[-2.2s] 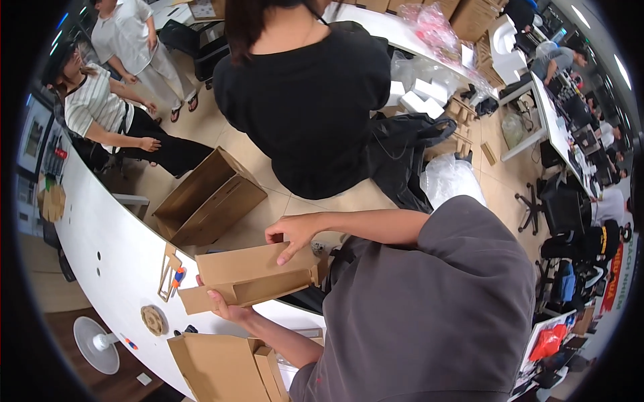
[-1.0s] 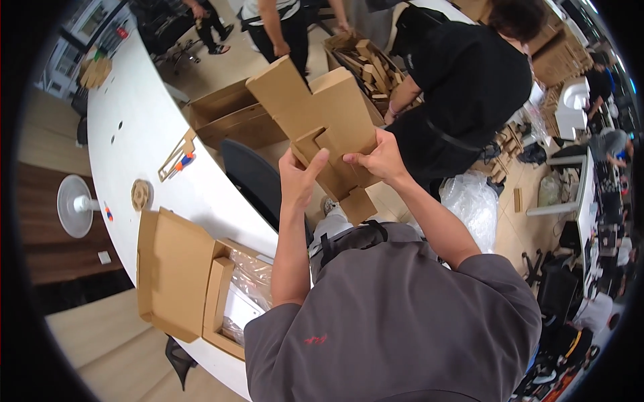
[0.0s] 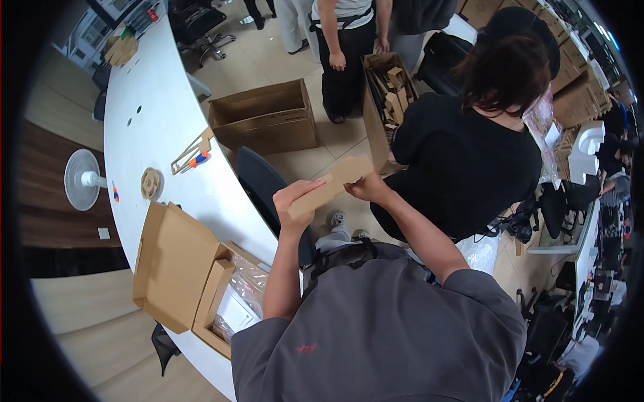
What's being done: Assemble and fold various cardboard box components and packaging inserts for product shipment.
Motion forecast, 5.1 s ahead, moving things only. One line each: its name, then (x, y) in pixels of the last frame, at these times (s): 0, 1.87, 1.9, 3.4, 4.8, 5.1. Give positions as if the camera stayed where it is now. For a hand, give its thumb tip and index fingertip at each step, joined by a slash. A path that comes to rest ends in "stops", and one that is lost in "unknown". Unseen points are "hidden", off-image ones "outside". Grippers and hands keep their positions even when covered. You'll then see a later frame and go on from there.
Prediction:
folded cardboard insert with flaps: (330, 186) (354, 160) (352, 159) (403, 215) (372, 228) (379, 234)
left hand: (320, 193)/(319, 183) (354, 169)/(352, 162) (355, 170)/(352, 163) (369, 200)/(377, 198) (336, 210)/(340, 204) (345, 216)/(347, 208)
right hand: (335, 188)/(334, 174) (366, 193)/(367, 176) (367, 193)/(367, 178) (419, 223)/(419, 212) (383, 240)/(379, 218) (386, 244)/(386, 226)

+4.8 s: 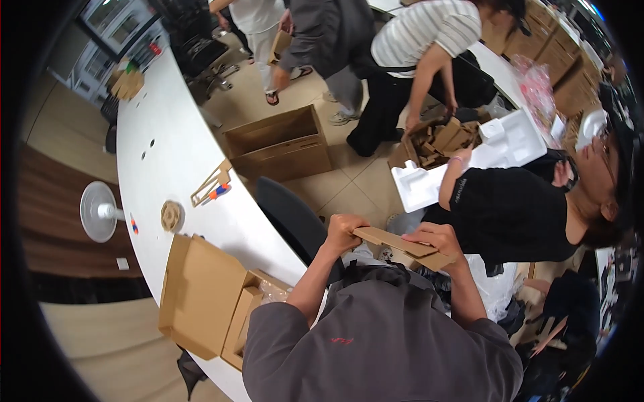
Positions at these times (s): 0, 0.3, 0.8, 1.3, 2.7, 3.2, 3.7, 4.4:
folded cardboard insert with flaps: (401, 245) (408, 251) (392, 248) (344, 161) (257, 141) (255, 153) hidden hidden
left hand: (362, 231)/(367, 225) (372, 236)/(374, 229) (354, 223)/(353, 216) (286, 215)/(268, 214) (263, 238)/(254, 238) (265, 238)/(255, 236) (265, 238)/(255, 236) (261, 227)/(254, 225)
right hand: (412, 256)/(407, 236) (415, 259)/(415, 243) (404, 250)/(401, 236) (372, 169)/(375, 163) (260, 145)/(257, 137) (258, 149)/(257, 148) (284, 145)/(284, 144) (292, 147)/(294, 150)

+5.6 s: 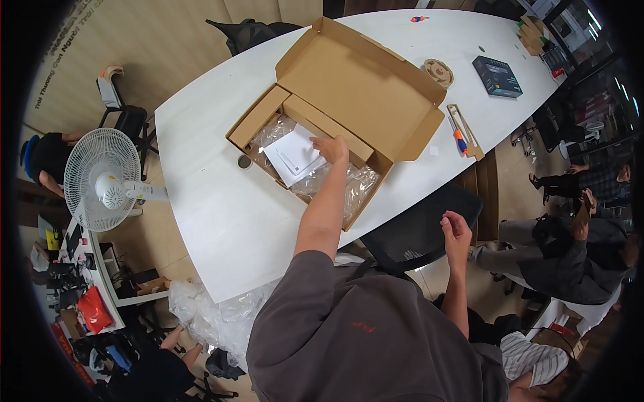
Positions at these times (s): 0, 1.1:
right hand: (445, 220)/(446, 215) (425, 219)/(426, 214)

